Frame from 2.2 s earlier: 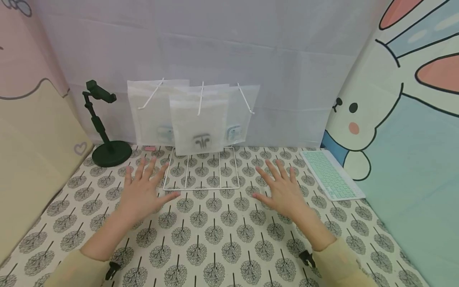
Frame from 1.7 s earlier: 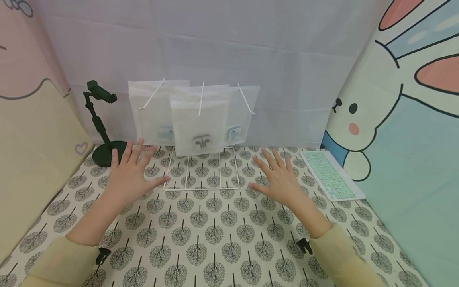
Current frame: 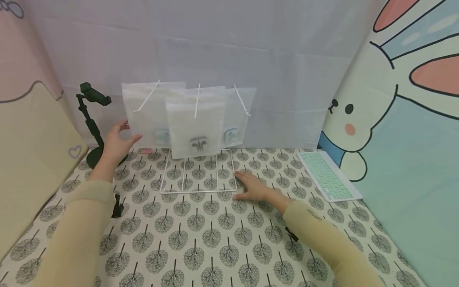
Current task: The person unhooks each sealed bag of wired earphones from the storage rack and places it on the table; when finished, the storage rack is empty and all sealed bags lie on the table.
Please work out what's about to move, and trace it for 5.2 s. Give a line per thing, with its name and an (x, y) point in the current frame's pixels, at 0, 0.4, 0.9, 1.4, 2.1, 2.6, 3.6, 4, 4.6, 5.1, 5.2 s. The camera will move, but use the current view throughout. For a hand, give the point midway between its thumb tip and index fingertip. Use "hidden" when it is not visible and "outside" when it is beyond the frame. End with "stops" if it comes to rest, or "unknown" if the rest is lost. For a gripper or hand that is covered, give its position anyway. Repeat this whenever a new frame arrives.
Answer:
translucent bag of light blue earphones: (150, 116) (149, 120) (147, 122) (142, 123) (129, 123) (118, 123) (93, 133) (83, 140) (75, 160) (65, 178) (66, 181)

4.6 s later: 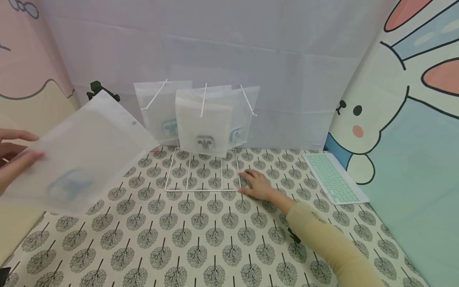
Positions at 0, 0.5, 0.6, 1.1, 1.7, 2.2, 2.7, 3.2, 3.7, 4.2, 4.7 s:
translucent bag of light blue earphones: (84, 156) (73, 174) (74, 176) (80, 180) (78, 190) (82, 195) (92, 196) (93, 198) (102, 193) stops
left hand: (39, 145) (39, 161) (44, 167) (52, 189) (50, 192) (57, 192) (74, 197) (76, 204) (84, 186) (114, 144) (139, 124)

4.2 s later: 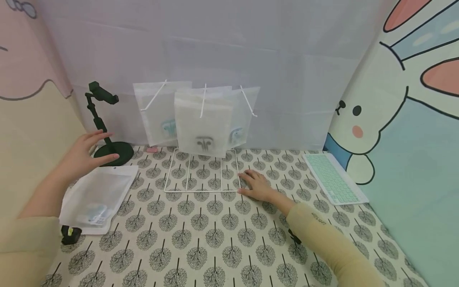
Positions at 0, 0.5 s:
left hand: (113, 145) (139, 125)

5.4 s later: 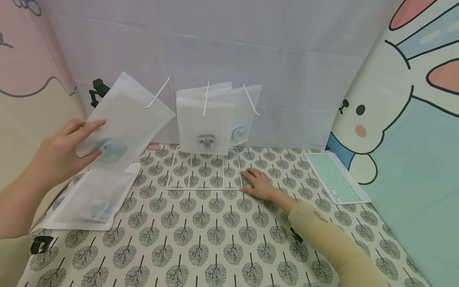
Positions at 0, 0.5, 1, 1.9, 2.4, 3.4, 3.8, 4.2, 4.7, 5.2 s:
translucent bag of teal earphones: (124, 122) (118, 130) (108, 141) (94, 187) (116, 212) (145, 227) (142, 231) stops
left hand: (102, 136) (94, 146) (82, 158) (59, 200) (86, 220) (124, 228) (125, 234) (126, 238) (123, 230) (136, 186)

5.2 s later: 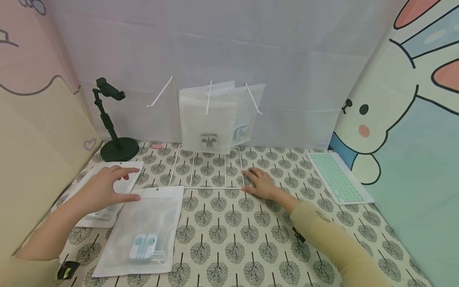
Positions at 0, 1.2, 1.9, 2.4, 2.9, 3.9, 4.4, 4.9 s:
left hand: (138, 184) (171, 170) stops
right hand: (241, 179) (241, 179) (241, 179) (240, 171) (235, 145) (223, 144) (230, 144) (238, 143)

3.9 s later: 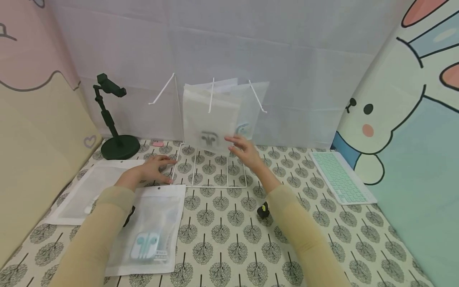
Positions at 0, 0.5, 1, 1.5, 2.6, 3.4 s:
translucent bag of black earphones: (210, 121) (214, 124) (218, 126) (224, 128) (238, 125) (246, 126)
right hand: (226, 143) (233, 143) (242, 142) (247, 143) (265, 137) (274, 132)

